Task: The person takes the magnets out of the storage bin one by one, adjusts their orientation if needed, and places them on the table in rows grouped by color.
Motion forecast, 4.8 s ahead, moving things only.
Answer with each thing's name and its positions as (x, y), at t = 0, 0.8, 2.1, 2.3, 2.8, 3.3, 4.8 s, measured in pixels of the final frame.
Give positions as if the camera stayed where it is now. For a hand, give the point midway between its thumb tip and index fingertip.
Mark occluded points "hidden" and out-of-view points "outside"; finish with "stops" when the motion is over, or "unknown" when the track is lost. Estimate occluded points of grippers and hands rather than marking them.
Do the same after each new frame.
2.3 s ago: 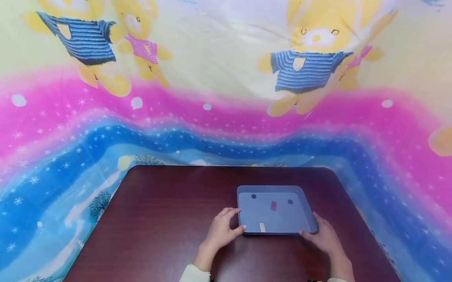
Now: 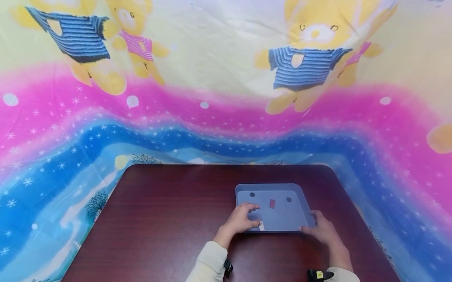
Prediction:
left hand: (263, 216) (264, 221) (264, 228) (263, 228) (264, 228) (262, 226) (264, 223)

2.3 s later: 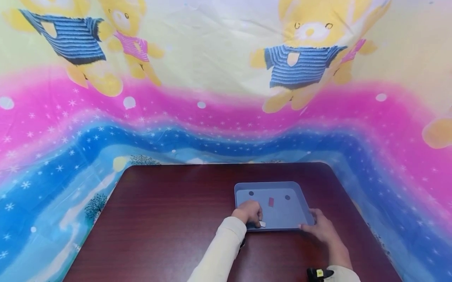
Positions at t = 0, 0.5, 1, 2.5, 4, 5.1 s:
pale pink rectangular magnet: (263, 224) (261, 225) hidden (258, 219) (230, 205) (226, 206)
left hand: (262, 226) (263, 226) (261, 224) (263, 221) (233, 208) (228, 209)

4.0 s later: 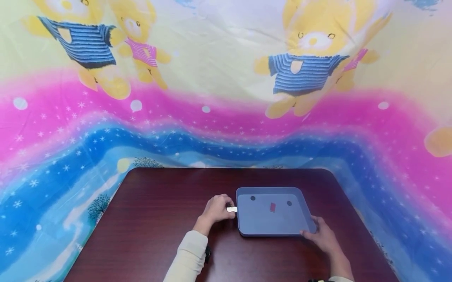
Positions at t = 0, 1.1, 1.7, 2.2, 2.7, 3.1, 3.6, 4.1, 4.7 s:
left hand: (235, 212) (229, 213) (230, 210) (229, 210) (231, 209) (235, 211) (241, 207) (253, 207) (261, 205)

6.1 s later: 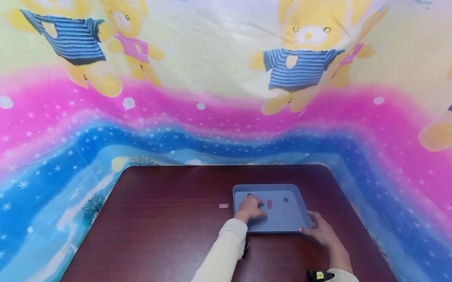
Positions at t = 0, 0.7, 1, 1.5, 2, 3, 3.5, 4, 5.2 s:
reddish pink rectangular magnet: (269, 204) (270, 210) (273, 211) (273, 215) (273, 216) (273, 217) (270, 217) (271, 220) (246, 222)
left hand: (268, 210) (273, 214) (276, 215) (275, 216) (276, 219) (275, 220) (271, 221) (273, 221) (247, 224)

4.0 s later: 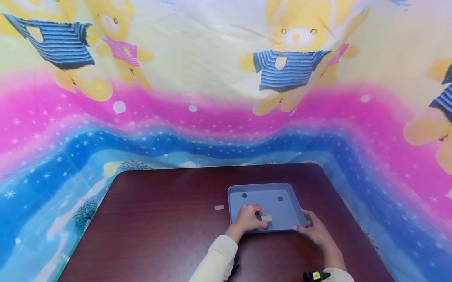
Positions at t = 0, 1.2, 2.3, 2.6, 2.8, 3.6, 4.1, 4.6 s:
reddish pink rectangular magnet: (266, 219) (241, 222) (213, 215) (206, 214) (202, 214) (193, 214) (188, 213) (188, 210)
left hand: (268, 220) (243, 224) (215, 218) (207, 217) (203, 218) (193, 217) (189, 216) (188, 214)

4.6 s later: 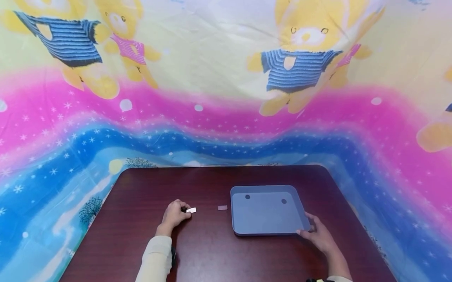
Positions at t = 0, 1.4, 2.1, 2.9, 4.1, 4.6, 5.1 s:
left hand: (192, 213) (196, 211) (217, 210) (232, 206) (261, 204) (267, 209) (274, 212)

